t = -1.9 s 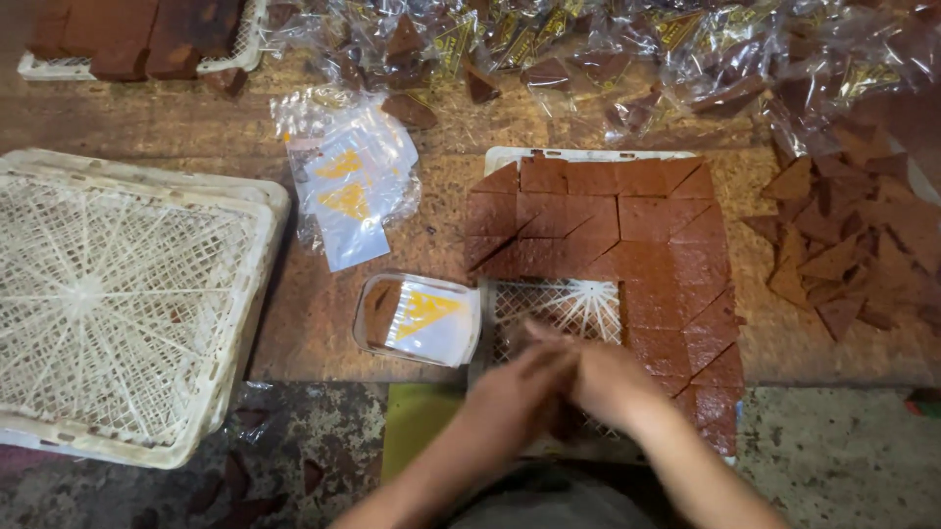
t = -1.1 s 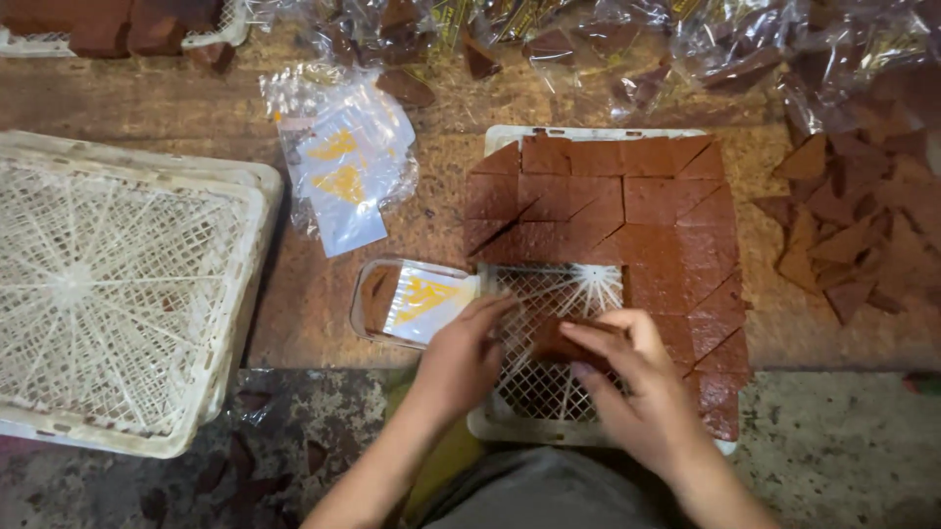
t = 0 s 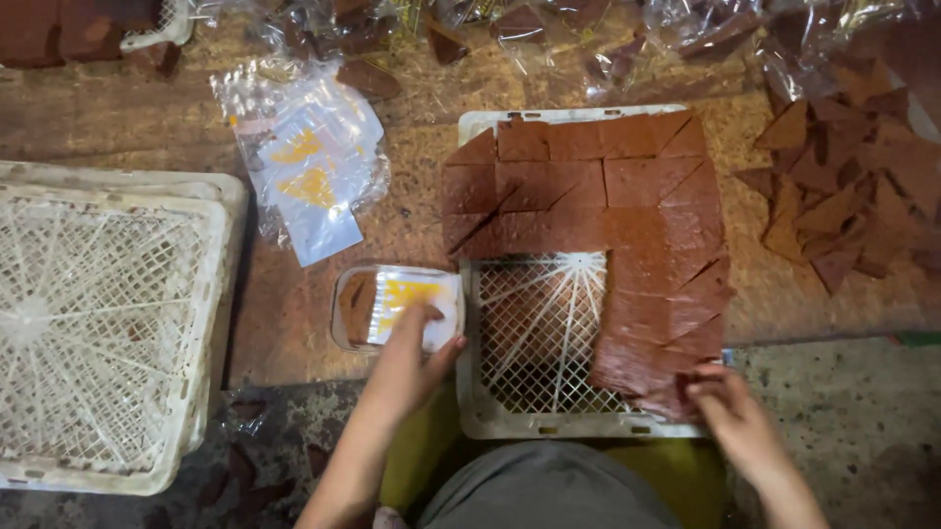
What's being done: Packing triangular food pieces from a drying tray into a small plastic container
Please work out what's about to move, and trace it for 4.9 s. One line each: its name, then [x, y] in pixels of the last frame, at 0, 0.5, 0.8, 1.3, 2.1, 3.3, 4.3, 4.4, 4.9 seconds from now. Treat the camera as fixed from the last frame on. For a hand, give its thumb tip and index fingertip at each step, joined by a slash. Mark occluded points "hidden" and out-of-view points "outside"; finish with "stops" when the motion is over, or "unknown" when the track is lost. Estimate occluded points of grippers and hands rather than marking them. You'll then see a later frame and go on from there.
brown triangular food piece: [669, 397] [531, 351] [502, 361] [493, 344] [546, 86] hidden hidden hidden hidden
brown triangular food piece: hidden hidden hidden hidden [491, 321] [491, 321] [499, 328] [528, 302] hidden
brown triangular food piece: hidden [525, 293] [525, 293] [525, 293] [525, 293] [525, 293] [525, 293] [526, 289] [530, 269]
clear printed plastic bag: [415, 306] [414, 312] [411, 313] [466, 330] [535, 115] hidden hidden hidden hidden
clear printed plastic bag: hidden hidden hidden hidden [406, 308] [549, 215] hidden hidden hidden
clear printed plastic bag: hidden hidden hidden hidden hidden [404, 311] [499, 329] [533, 289] hidden
left hand: [461, 341]/[438, 324] [427, 341]/[435, 333] [452, 343]/[466, 323] [464, 368]/[476, 318] [451, 346]/[457, 327] [463, 341]/[463, 317] [522, 371]/[540, 339] [481, 336]/[478, 308] [448, 331]/[456, 314]
right hand: [694, 393]/[696, 375] [553, 372]/[542, 333] [506, 393]/[491, 337] [514, 359]/[516, 338] [563, 298]/[571, 255] [578, 304]/[562, 265] [544, 336]/[518, 310] [553, 303]/[533, 286] [523, 285]/[526, 253]

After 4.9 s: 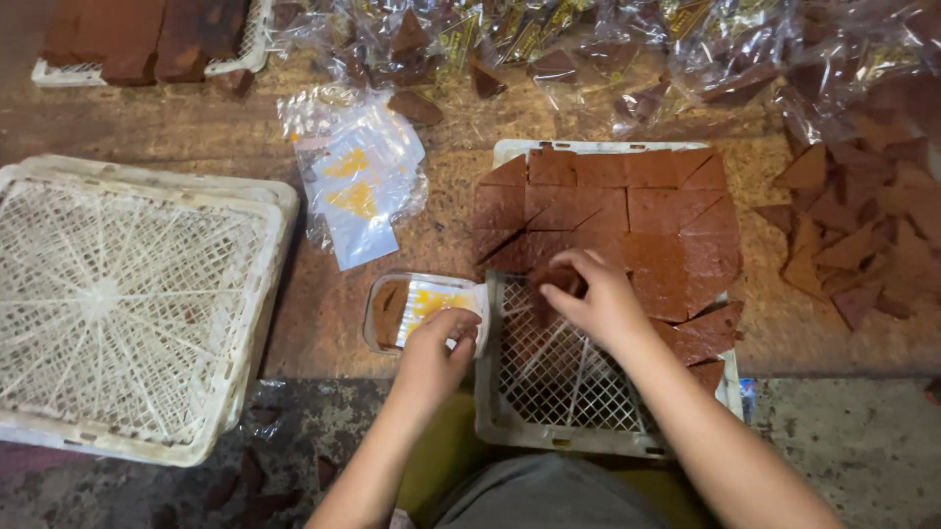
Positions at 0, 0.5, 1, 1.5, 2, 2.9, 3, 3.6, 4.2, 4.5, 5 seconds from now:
brown triangular food piece: [553, 284] [537, 312] hidden hidden hidden hidden hidden hidden hidden hidden hidden
brown triangular food piece: hidden hidden [623, 327] [571, 352] [545, 330] hidden hidden hidden hidden hidden hidden
brown triangular food piece: hidden hidden hidden hidden hidden [595, 277] [582, 278] [531, 340] hidden hidden hidden
brown triangular food piece: hidden hidden hidden hidden hidden hidden hidden [644, 295] [647, 261] [578, 336] [566, 337]
clear printed plastic bag: [441, 312] [533, 306] hidden hidden hidden hidden hidden hidden hidden hidden hidden
clear printed plastic bag: hidden [438, 314] [441, 308] [437, 310] [510, 331] hidden hidden hidden hidden hidden hidden
clear printed plastic bag: hidden hidden hidden hidden [432, 316] [433, 313] [437, 315] [522, 338] hidden hidden hidden
clear printed plastic bag: hidden hidden hidden hidden hidden hidden hidden [436, 317] [439, 313] [435, 313] [486, 311]
left hand: [472, 336]/[481, 320] [549, 371]/[570, 338] [471, 336]/[467, 338] [469, 346]/[473, 337] [506, 362]/[521, 315] [473, 347]/[478, 344] [472, 348]/[486, 330] [570, 402]/[592, 384] [456, 347]/[465, 338] [472, 348]/[474, 344] [488, 359]/[509, 310]
right hand: [546, 297]/[550, 268] [568, 348]/[533, 314] [634, 366]/[600, 321] [594, 351]/[606, 346] [558, 379]/[529, 340] [585, 296]/[593, 273] [578, 299]/[580, 272] [562, 327]/[548, 332] [654, 306]/[664, 272] [595, 331]/[610, 319] [582, 362]/[570, 336]

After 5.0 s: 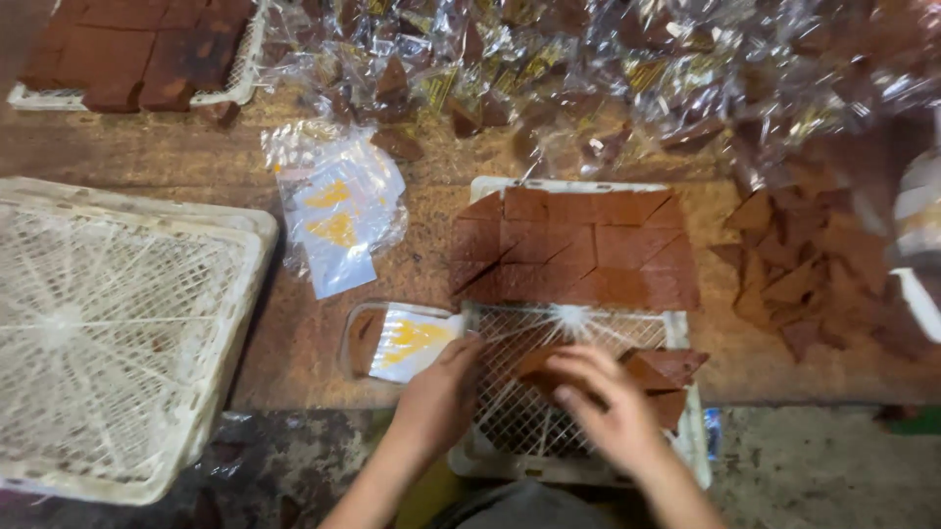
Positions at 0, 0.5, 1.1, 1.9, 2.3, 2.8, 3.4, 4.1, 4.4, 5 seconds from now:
brown triangular food piece: [544, 366] [549, 327] hidden hidden hidden hidden hidden hidden hidden hidden
brown triangular food piece: hidden [553, 378] [560, 375] [556, 165] hidden hidden hidden hidden hidden hidden
brown triangular food piece: hidden hidden [546, 345] [546, 345] [546, 318] [530, 356] hidden hidden hidden hidden
brown triangular food piece: [668, 408] [668, 408] [668, 408] [668, 408] [668, 408] [668, 408] [637, 372] [614, 346] [536, 361] hidden
brown triangular food piece: hidden hidden hidden hidden hidden hidden hidden [547, 412] [556, 404] [570, 390]
clear printed plastic bag: [468, 341] [546, 306] hidden hidden hidden hidden hidden hidden hidden hidden
clear printed plastic bag: hidden [413, 345] [422, 344] [554, 188] hidden hidden hidden hidden hidden hidden
clear printed plastic bag: hidden hidden hidden [413, 347] [418, 342] [533, 362] hidden hidden hidden hidden
clear printed plastic bag: hidden hidden hidden hidden hidden [417, 347] [419, 341] [467, 347] [496, 329] hidden
left hand: [469, 389]/[489, 340] [476, 376]/[476, 353] [424, 352]/[420, 348] [452, 379]/[457, 368] [450, 371]/[454, 361] [525, 422]/[551, 396] [451, 378]/[455, 373] [468, 397]/[496, 364] [529, 409]/[549, 372] [440, 367]/[444, 356]
right hand: [560, 391]/[548, 366] [579, 360]/[563, 322] [561, 408]/[554, 377] [606, 356]/[591, 308] [547, 339]/[536, 323] [540, 371]/[531, 346] [663, 403]/[656, 378] [611, 375]/[618, 349] [547, 396]/[548, 366] [556, 427]/[542, 402]

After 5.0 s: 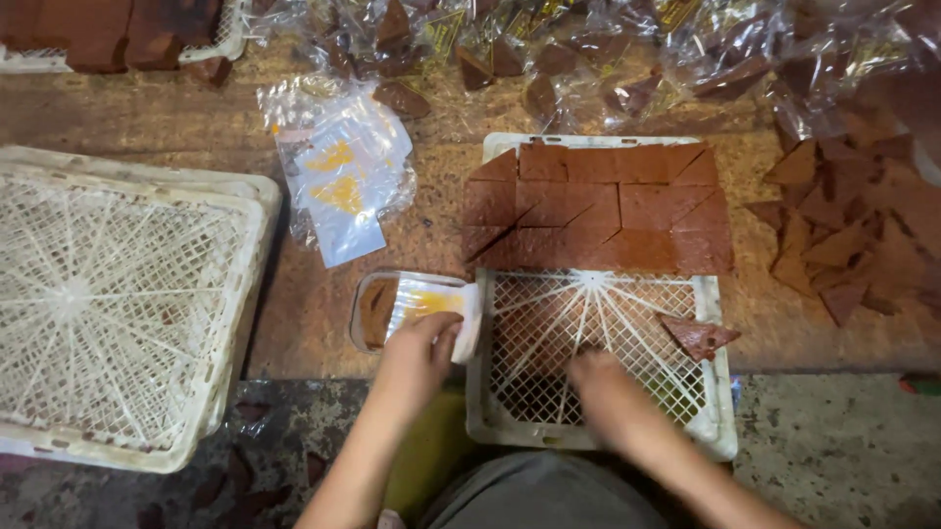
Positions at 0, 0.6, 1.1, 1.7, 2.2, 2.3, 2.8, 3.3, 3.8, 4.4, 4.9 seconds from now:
brown triangular food piece: [588, 357] [534, 334] [515, 336] [496, 355] [528, 362] [523, 220] hidden hidden hidden hidden hidden
brown triangular food piece: [697, 336] [697, 336] [697, 336] [697, 336] [697, 336] [697, 336] [602, 353] hidden hidden hidden hidden
brown triangular food piece: hidden hidden hidden hidden hidden hidden hidden [561, 376] [492, 294] hidden hidden
brown triangular food piece: hidden hidden hidden hidden hidden hidden [480, 232] [480, 232] [480, 232] [494, 218] [480, 284]
clear printed plastic bag: [437, 312] [502, 312] [509, 326] [497, 347] [528, 355] [523, 216] hidden hidden hidden hidden hidden
clear printed plastic bag: hidden hidden hidden [431, 309] [430, 309] [434, 310] [482, 310] hidden hidden hidden hidden
clear printed plastic bag: hidden hidden hidden hidden hidden hidden hidden [430, 309] [487, 280] hidden hidden
clear printed plastic bag: hidden hidden hidden hidden hidden hidden hidden hidden [426, 303] [430, 302] [471, 269]
left hand: [452, 334]/[457, 323] [502, 345]/[511, 303] [495, 348]/[512, 300] [459, 323]/[451, 300] [466, 336]/[457, 328] [458, 329]/[459, 326] [487, 349]/[507, 310] [455, 353]/[457, 308] [520, 361]/[533, 314] [459, 336]/[465, 329] [517, 330]/[526, 285]
right hand: [574, 395]/[559, 369] [576, 366]/[551, 332] [552, 370]/[521, 344] [596, 336]/[583, 316] [546, 330]/[536, 322] [591, 281]/[591, 250] [646, 341]/[644, 332] [558, 395]/[567, 353] [521, 338]/[497, 283] [505, 251]/[498, 227] [520, 323]/[490, 280]

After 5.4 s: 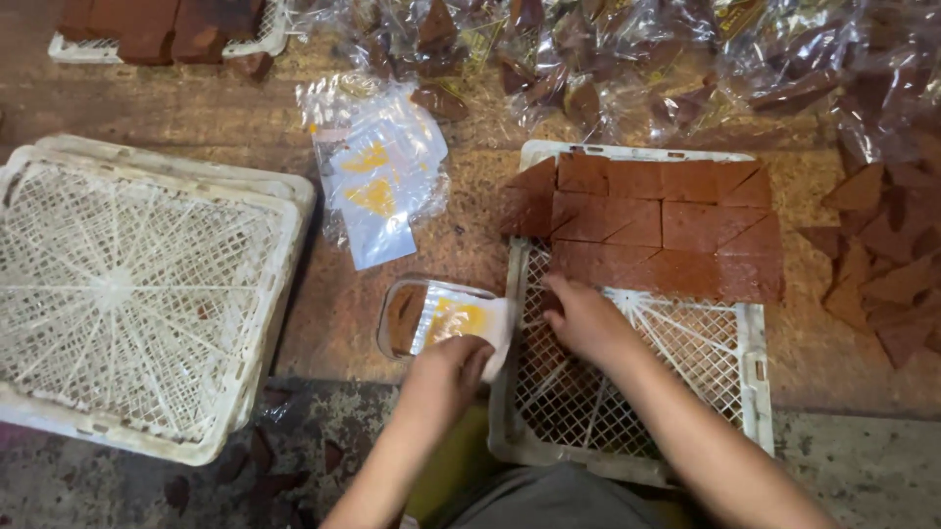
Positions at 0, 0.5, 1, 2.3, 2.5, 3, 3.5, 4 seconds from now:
brown triangular food piece: [553, 294] [534, 303] hidden hidden hidden hidden hidden hidden
brown triangular food piece: hidden [573, 260] [569, 299] [528, 334] [550, 340] hidden hidden hidden
brown triangular food piece: hidden hidden [617, 265] [617, 265] [617, 265] [629, 262] [572, 360] [530, 374]
clear printed plastic bag: [463, 323] [531, 296] hidden hidden hidden hidden hidden hidden
clear printed plastic bag: hidden [452, 325] [459, 327] [516, 318] [549, 333] hidden hidden hidden
clear printed plastic bag: hidden hidden hidden hidden [455, 326] [462, 322] [490, 328] [524, 354]
left hand: [488, 353]/[488, 351] [544, 368]/[556, 333] [499, 366]/[505, 360] [518, 353]/[534, 306] [567, 401]/[591, 370] [481, 352]/[479, 353] [481, 364]/[509, 336] [508, 387]/[530, 333]
right hand: [548, 310]/[540, 268] [566, 307]/[533, 264] [571, 323]/[571, 313] [551, 383]/[527, 343] [570, 342]/[549, 330] [607, 302]/[608, 280] [603, 380]/[599, 362] [542, 399]/[518, 372]

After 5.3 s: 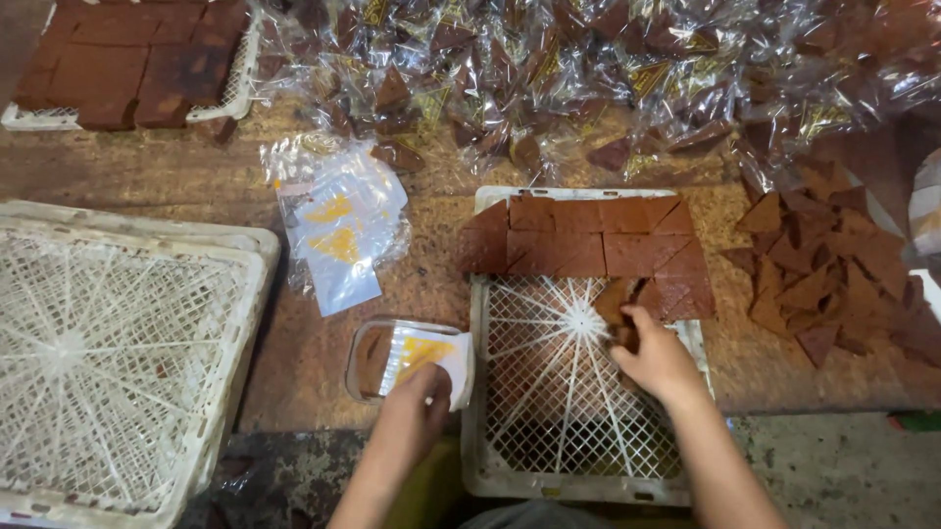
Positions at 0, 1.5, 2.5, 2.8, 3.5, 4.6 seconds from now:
brown triangular food piece: hidden [612, 306] [500, 383] [550, 403] hidden hidden
brown triangular food piece: hidden hidden [686, 301] [686, 301] [609, 375] [526, 418]
clear printed plastic bag: hidden [428, 359] [486, 371] [547, 403] hidden hidden
left hand: [453, 393]/[444, 392] [468, 394]/[462, 393] [478, 406]/[499, 358] [511, 418]/[532, 395] [454, 389]/[453, 388] [465, 423]/[478, 396]
right hand: [616, 352]/[625, 308] [606, 335]/[606, 281] [531, 412]/[508, 376] [574, 389]/[545, 361] [594, 389]/[596, 344] [542, 433]/[532, 410]

